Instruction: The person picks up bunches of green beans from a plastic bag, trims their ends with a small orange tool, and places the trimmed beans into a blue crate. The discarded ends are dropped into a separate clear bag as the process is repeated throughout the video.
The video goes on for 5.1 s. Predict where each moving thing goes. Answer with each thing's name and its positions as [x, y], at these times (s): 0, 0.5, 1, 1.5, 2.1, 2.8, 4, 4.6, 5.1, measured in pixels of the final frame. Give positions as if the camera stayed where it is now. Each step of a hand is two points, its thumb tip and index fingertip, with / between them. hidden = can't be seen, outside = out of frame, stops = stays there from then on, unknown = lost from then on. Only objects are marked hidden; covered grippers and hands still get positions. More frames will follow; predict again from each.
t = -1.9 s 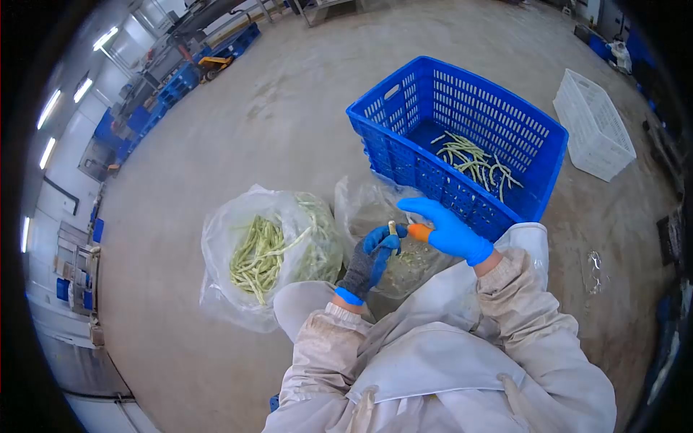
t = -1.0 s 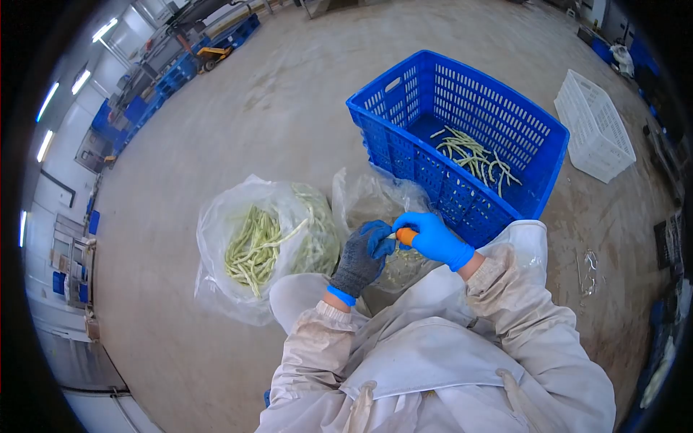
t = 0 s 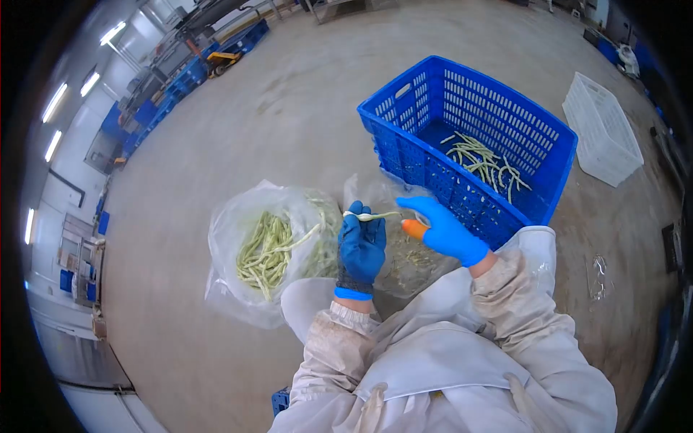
small orange trimming tool: [415, 228] [415, 228] [444, 239] [436, 254] [436, 266] [428, 271] [425, 273] stops
bunch of green beans: hidden hidden hidden hidden hidden hidden [260, 259] [252, 269] [235, 265]
left hand: [346, 218]/[355, 206] [399, 236]/[399, 231] [391, 135]/[397, 120] [229, 238]/[232, 229] [248, 282]/[248, 287] [250, 277]/[252, 278] [265, 252]/[244, 271] [250, 259]/[251, 259] [239, 254]/[236, 251]
right hand: [412, 218]/[405, 205] [411, 230]/[406, 224] [439, 238]/[437, 232] [435, 256]/[428, 242] [431, 266]/[427, 261] [423, 271]/[419, 267] [421, 273]/[416, 271] stops

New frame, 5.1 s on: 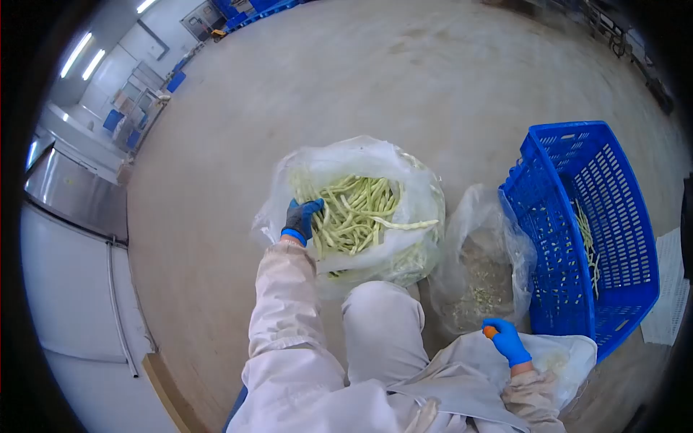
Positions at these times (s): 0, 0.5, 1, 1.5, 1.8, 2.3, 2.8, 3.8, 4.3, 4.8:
small orange trimming tool: [491, 331] [491, 332] [500, 335] [493, 316] [513, 323] [575, 336] [543, 331] [589, 319] [560, 349] [555, 342]
bunch of green beans: [311, 213] [294, 205] [292, 188] [428, 239] [496, 261] [504, 295] [521, 324] [499, 322] [522, 302] [526, 317]
single green bean: hidden hidden hidden hidden [520, 298] [572, 332] [549, 310] hidden hidden hidden
left hand: [322, 204]/[319, 197] [304, 191]/[300, 181] [289, 169]/[287, 161] [411, 211]/[419, 210] [497, 239]/[495, 229] [520, 294]/[528, 264] [533, 341]/[536, 297] [514, 334]/[521, 288] [540, 315]/[536, 268] [543, 321]/[544, 274]
right hand: [487, 331]/[484, 324] [489, 333]/[485, 324] [496, 334]/[493, 326] [491, 311]/[498, 282] [512, 319]/[514, 294] [575, 331]/[572, 314] [543, 326]/[543, 307] [586, 315]/[585, 304] [560, 343]/[571, 318] [558, 337]/[551, 323]

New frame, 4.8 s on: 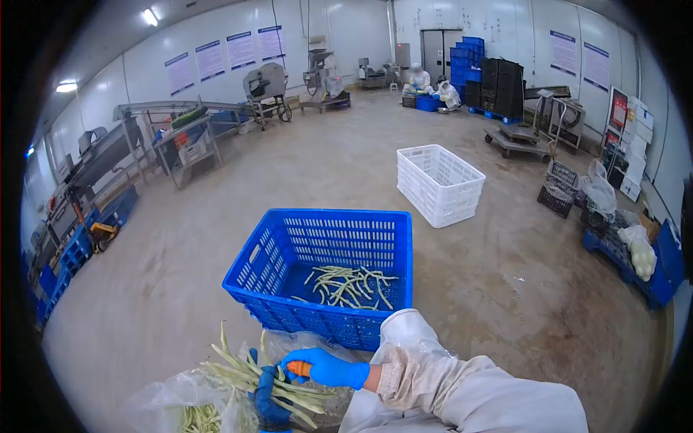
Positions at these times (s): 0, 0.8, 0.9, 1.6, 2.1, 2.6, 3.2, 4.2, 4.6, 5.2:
small orange trimming tool: [299, 369] [329, 361] [322, 362] [305, 303] [332, 282] [302, 365] [324, 373] [322, 402] [323, 366] [300, 382]
bunch of green beans: [265, 382] [255, 395] [258, 393] [267, 394] [270, 391] [285, 393] [263, 396] [263, 401] [266, 397] [282, 410]
single green bean: hidden hidden hidden [296, 320] [327, 269] hidden hidden hidden hidden hidden
left hand: [266, 374]/[251, 357] [243, 392]/[239, 364] [243, 390]/[243, 365] [267, 389]/[263, 365] [275, 392]/[273, 365] [296, 396]/[294, 375] [264, 389]/[259, 377] [260, 395]/[259, 377] [266, 393]/[260, 374] [287, 409]/[293, 391]
right hand: [290, 367]/[283, 367] [325, 358]/[317, 349] [325, 362]/[310, 349] [296, 304]/[290, 300] [327, 278]/[317, 263] [299, 366]/[286, 365] [314, 378]/[313, 382] [313, 406]/[309, 407] [313, 362]/[302, 353] [295, 384]/[280, 382]

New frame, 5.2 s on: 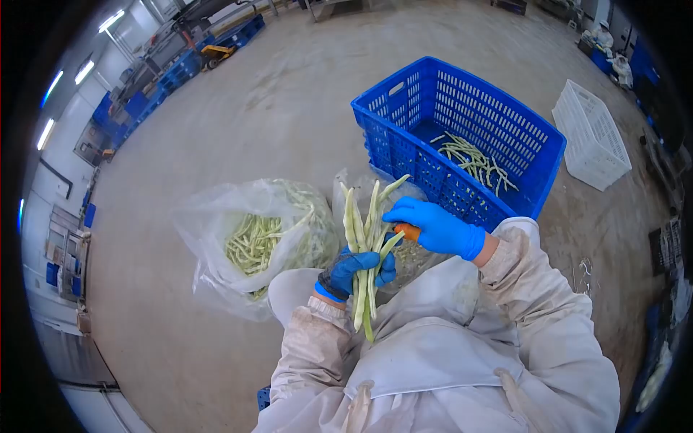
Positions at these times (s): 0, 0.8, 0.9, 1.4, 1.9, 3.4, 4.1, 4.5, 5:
small orange trimming tool: [407, 232] [437, 194] [433, 189] [436, 186] [415, 210] [449, 172] [417, 198] [410, 205] [414, 193]
bunch of green beans: [366, 254] [374, 252] [377, 253] [373, 255] [368, 253] [384, 252] [382, 250] [382, 252] [396, 244]
left hand: [374, 256]/[389, 239] [386, 263]/[398, 240] [388, 265]/[400, 243] [383, 270]/[401, 246] [372, 266]/[398, 243] [396, 255]/[404, 241] [394, 248]/[399, 238] [397, 251]/[401, 240] [409, 238]/[412, 233]
right hand: [400, 231]/[386, 222] [432, 190]/[423, 164] [430, 186]/[419, 159] [432, 175]/[425, 162] [409, 209]/[395, 199] [436, 175]/[432, 170] [414, 199]/[410, 195] [405, 202]/[394, 187] [413, 189]/[412, 185]

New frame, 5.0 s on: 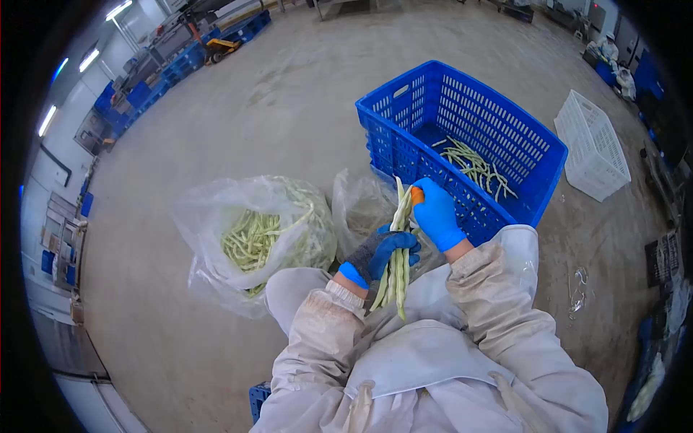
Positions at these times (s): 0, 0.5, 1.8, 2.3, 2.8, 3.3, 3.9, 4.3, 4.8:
small orange trimming tool: [417, 196] [431, 203] [457, 243] [442, 235] [427, 227] [410, 251] [413, 244] [475, 170] [419, 260]
bunch of green beans: [397, 246] [389, 256] [365, 236] [375, 237] [348, 236] [348, 231] [354, 237] [350, 236] [345, 231]
single green bean: hidden hidden hidden hidden [372, 239] [374, 235] [373, 239] [438, 142] hidden
left hand: [411, 240]/[414, 236] [403, 256]/[401, 244] [373, 220]/[376, 214] [388, 229]/[384, 214] [348, 217]/[352, 204] [344, 214]/[347, 201] [349, 217]/[358, 208] [347, 217]/[354, 205] [341, 210]/[342, 201]
right hand: [416, 192]/[415, 187] [431, 194]/[415, 178] [444, 249]/[435, 237] [413, 219]/[389, 208] [425, 223]/[416, 205] [403, 254]/[398, 247] [404, 245]/[397, 231] [468, 170]/[465, 154] [413, 262]/[409, 256]

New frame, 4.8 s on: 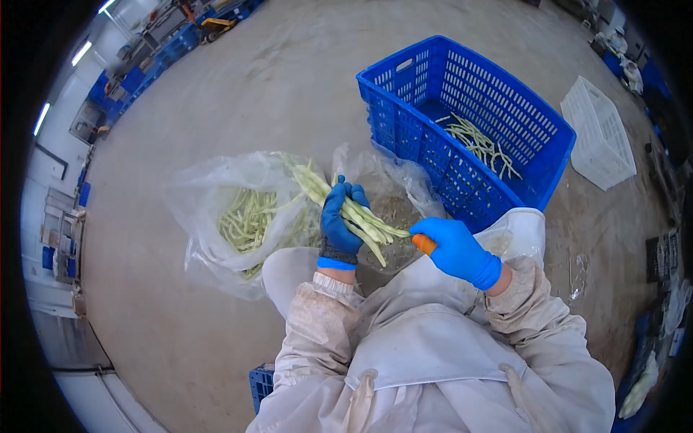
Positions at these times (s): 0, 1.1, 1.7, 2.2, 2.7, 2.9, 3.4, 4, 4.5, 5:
small orange trimming tool: [423, 242] [500, 156] [430, 221] [436, 216] [417, 263] [439, 229] [445, 184] [440, 205] [456, 176] [406, 223]
bunch of green beans: [344, 210] [345, 212] [350, 205] [360, 207] [391, 205] [391, 211] [385, 217] [326, 217] [340, 207] [339, 202]
single green bean: [381, 225] [485, 101] hidden hidden hidden hidden hidden hidden hidden hidden
pale whitish bean: hidden [372, 220] [391, 197] [398, 196] [401, 230] [424, 238] [400, 243] [344, 219] [417, 133] hidden
left hand: [340, 188]/[341, 178] [342, 190]/[347, 177] [352, 188]/[350, 176] [358, 187]/[361, 171] [401, 203]/[412, 192] [404, 211]/[415, 201] [402, 219]/[413, 204] [336, 211]/[343, 187] [343, 188]/[346, 176] [343, 183]/[344, 181]
right hand: [417, 244]/[413, 238] [493, 147]/[494, 128] [421, 216]/[414, 211] [432, 212]/[430, 202] [417, 260]/[412, 255] [434, 232]/[431, 226] [441, 180]/[438, 174] [441, 191]/[435, 173] [447, 173]/[444, 169] [401, 222]/[397, 205]

